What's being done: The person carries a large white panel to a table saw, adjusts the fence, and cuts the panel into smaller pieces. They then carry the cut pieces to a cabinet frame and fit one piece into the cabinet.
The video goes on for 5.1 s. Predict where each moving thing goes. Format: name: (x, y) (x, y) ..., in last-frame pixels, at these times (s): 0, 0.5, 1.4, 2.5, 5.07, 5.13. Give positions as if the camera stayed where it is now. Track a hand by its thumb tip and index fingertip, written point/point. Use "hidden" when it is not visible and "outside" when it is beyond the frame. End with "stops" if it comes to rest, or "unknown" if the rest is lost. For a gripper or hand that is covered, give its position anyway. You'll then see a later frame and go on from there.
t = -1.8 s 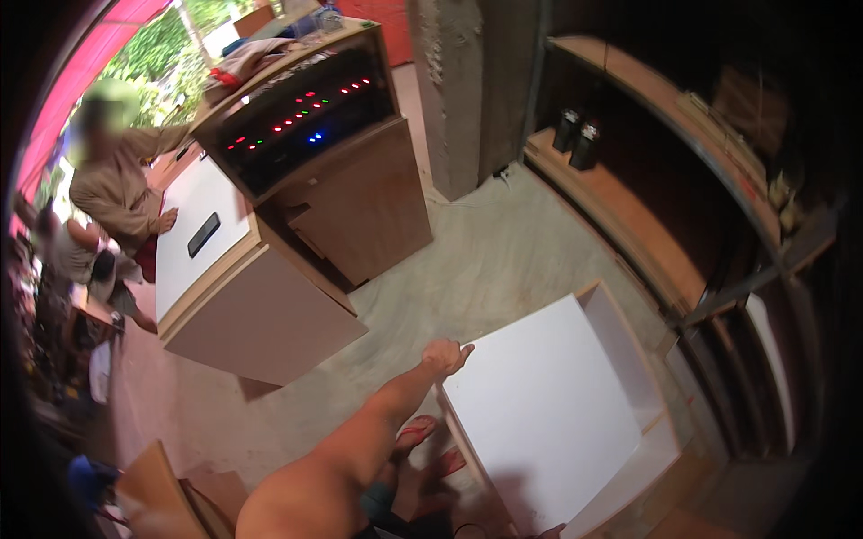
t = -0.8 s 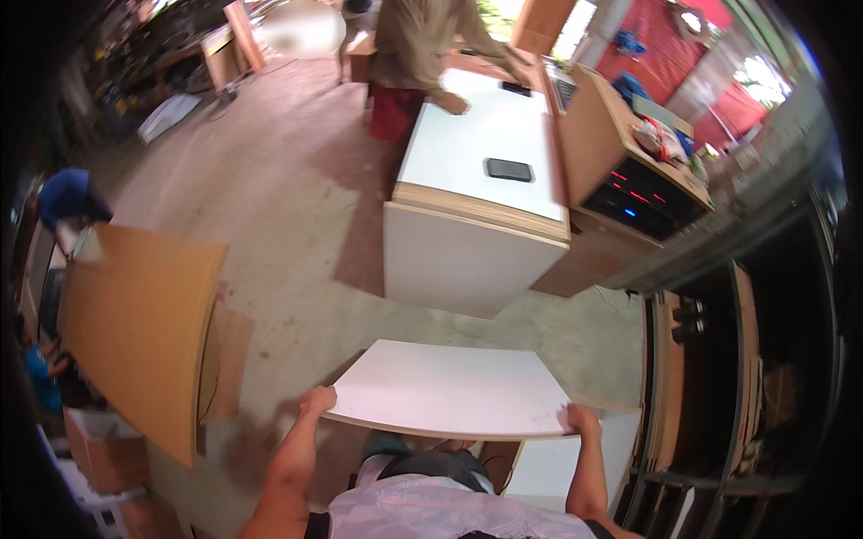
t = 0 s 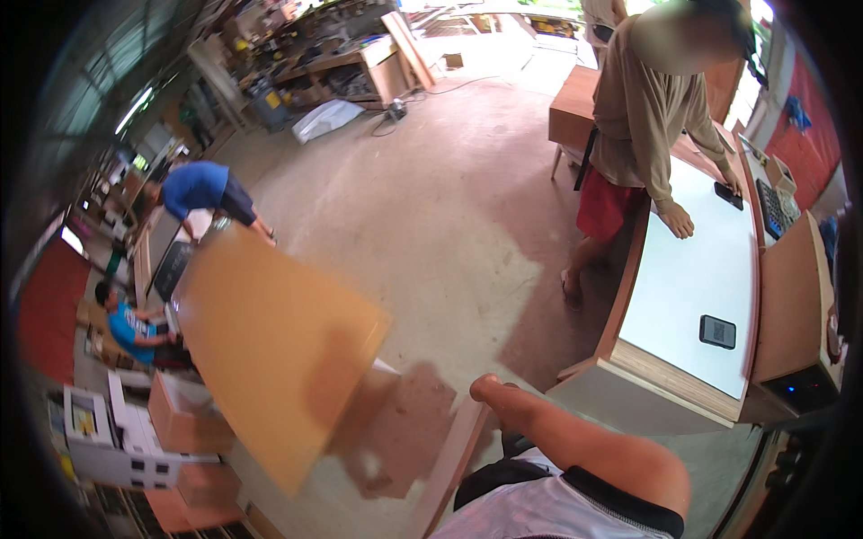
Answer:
large white panel: (452, 465) (463, 305) (450, 151) (477, 63) (521, 11) (521, 11)
left hand: (413, 484)/(411, 489) (396, 330)/(393, 339) (408, 202)/(407, 216) (432, 98)/(431, 107) (508, 20)/(514, 27) (513, 20)/(519, 26)
right hand: (482, 396)/(481, 396) (481, 244)/(480, 242) (458, 142)/(458, 144) (518, 59)/(518, 62) (562, 41)/(561, 44) (568, 43)/(567, 46)

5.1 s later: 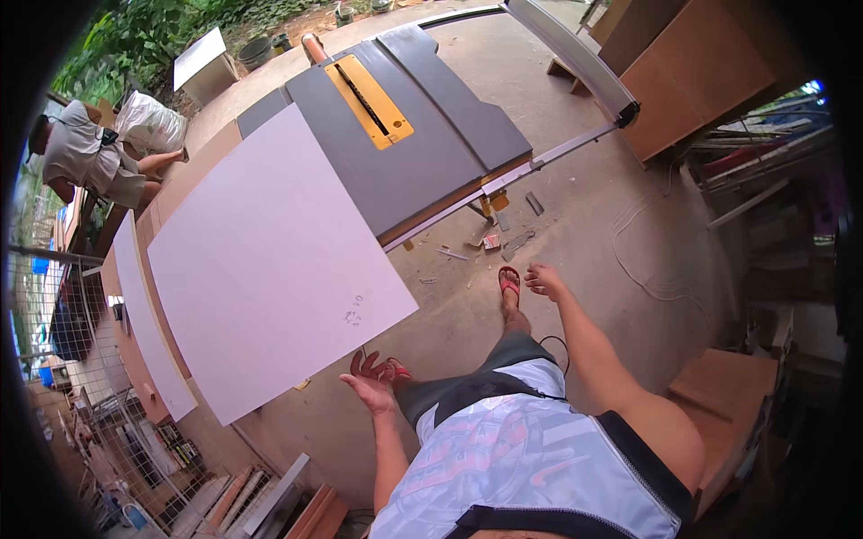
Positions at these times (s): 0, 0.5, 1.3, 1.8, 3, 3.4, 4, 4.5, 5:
silver table saw fence: (576, 54) (576, 54) (586, 67) stops
left hand: (345, 375)/(364, 352) (485, 224)/(468, 227) (506, 201)/(492, 202) (507, 219)/(493, 208) stops
right hand: (529, 257)/(527, 265) (498, 139)/(492, 138) (503, 154)/(498, 161) (508, 153)/(500, 159) (508, 153)/(500, 158) (508, 153)/(500, 158) (509, 152)/(500, 157) (508, 152)/(500, 157) (542, 162)/(530, 162)

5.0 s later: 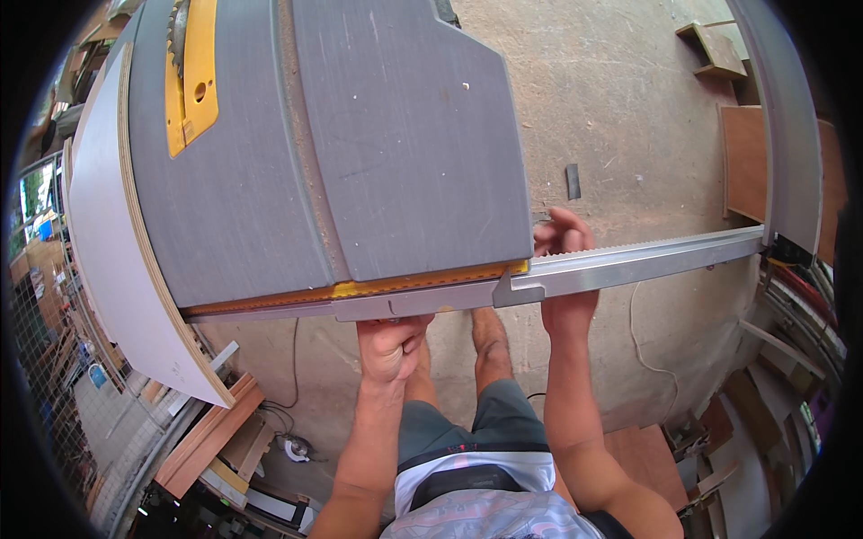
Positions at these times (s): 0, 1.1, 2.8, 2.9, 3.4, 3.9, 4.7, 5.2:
large white panel: (112, 248) (112, 248) (112, 248) (112, 248) (112, 248) (112, 248) (112, 248) (129, 259)
silver table saw fence: (786, 110) (787, 108) (777, 57) stops
yellow fence lock lever: hidden hidden (486, 111) (467, 93) hidden hidden hidden hidden
left hand: (419, 322)/(401, 289) (415, 327)/(397, 286) (409, 328)/(393, 283) (404, 331)/(385, 284) (413, 318)/(408, 273) (228, 380)/(234, 374) (134, 372)/(137, 368) (130, 334)/(136, 330)
right hand: (572, 231)/(552, 208) (640, 281)/(609, 241) (498, 122)/(494, 116) (493, 114)/(494, 107) (505, 272)/(510, 271) (253, 306)/(260, 293) (280, 327)/(281, 318) (270, 323)/(269, 313)

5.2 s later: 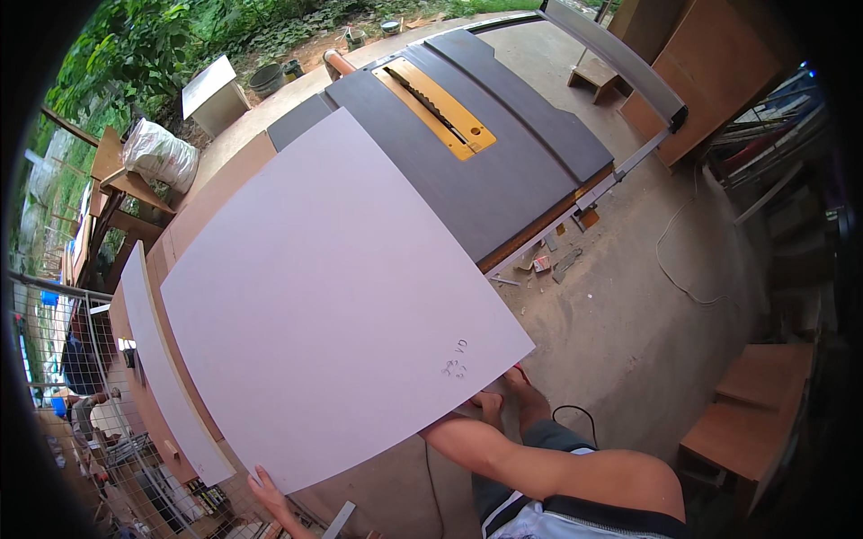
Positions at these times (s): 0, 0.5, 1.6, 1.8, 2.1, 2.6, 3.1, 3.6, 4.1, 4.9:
large white panel: (330, 303) (337, 300) (325, 298) (324, 313) (377, 355) (572, 287) (597, 216) (594, 216) (601, 212) (591, 200)
left hand: (254, 468)/(256, 470) (249, 474)/(258, 474) (245, 453)/(251, 453) (252, 457)/(260, 460) (310, 505)/(322, 508) (478, 488)/(473, 487) (574, 374)/(565, 395) (599, 364)/(587, 369) (601, 360)/(590, 370) (598, 345)/(589, 360)
right hand: (465, 369)/(454, 371) (464, 370)/(450, 373) (511, 282)/(486, 305) (490, 276)/(487, 290) (532, 307)/(534, 310) (680, 269)/(675, 278) (713, 212)/(710, 223) (709, 199)/(708, 207) (648, 170)/(647, 146) (636, 150)/(636, 128)

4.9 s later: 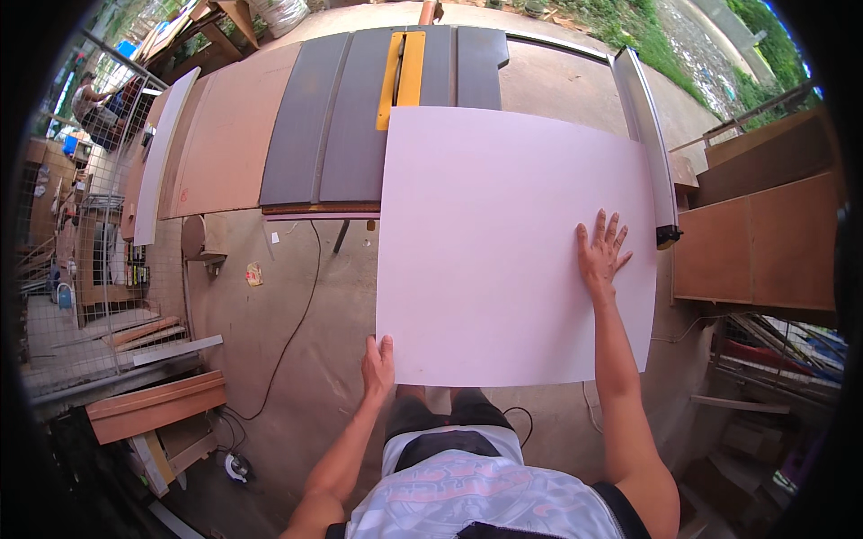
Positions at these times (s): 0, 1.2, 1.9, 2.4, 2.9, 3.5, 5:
large white panel: (519, 243) (520, 214) (519, 208) (517, 205) (517, 200) (522, 206) (524, 203)
left hand: (386, 337)/(382, 344) (390, 311)/(384, 320) (389, 302)/(383, 314) (388, 296)/(383, 307) (385, 290)/(381, 301) (377, 283)/(380, 291) (372, 273)/(375, 279)

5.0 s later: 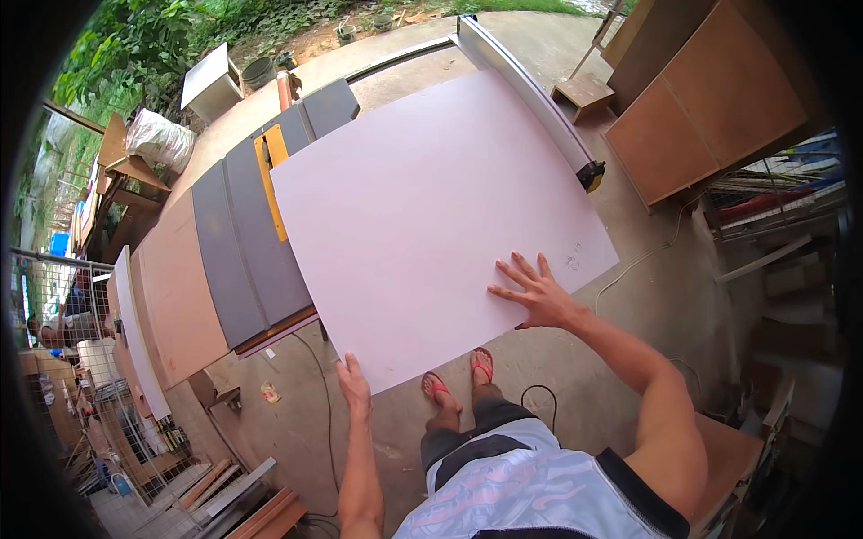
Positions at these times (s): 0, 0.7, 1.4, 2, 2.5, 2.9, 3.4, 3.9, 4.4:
large white panel: (438, 222) (434, 211) (423, 195) (417, 184) (417, 176) (420, 175) (420, 184) (406, 173) (397, 163)
left hand: (346, 353)/(353, 355) (345, 343)/(352, 352) (340, 323)/(346, 334) (336, 313)/(341, 323) (330, 300)/(333, 312) (325, 337)/(332, 343) (396, 315)/(415, 319) (397, 305)/(414, 309) (392, 296)/(411, 300)
right hand: (522, 329)/(489, 287) (522, 321)/(487, 278) (516, 300)/(482, 257) (511, 290)/(478, 248) (506, 280)/(470, 235) (499, 278)/(467, 233) (503, 277)/(469, 233) (504, 267)/(467, 222) (499, 257)/(463, 214)

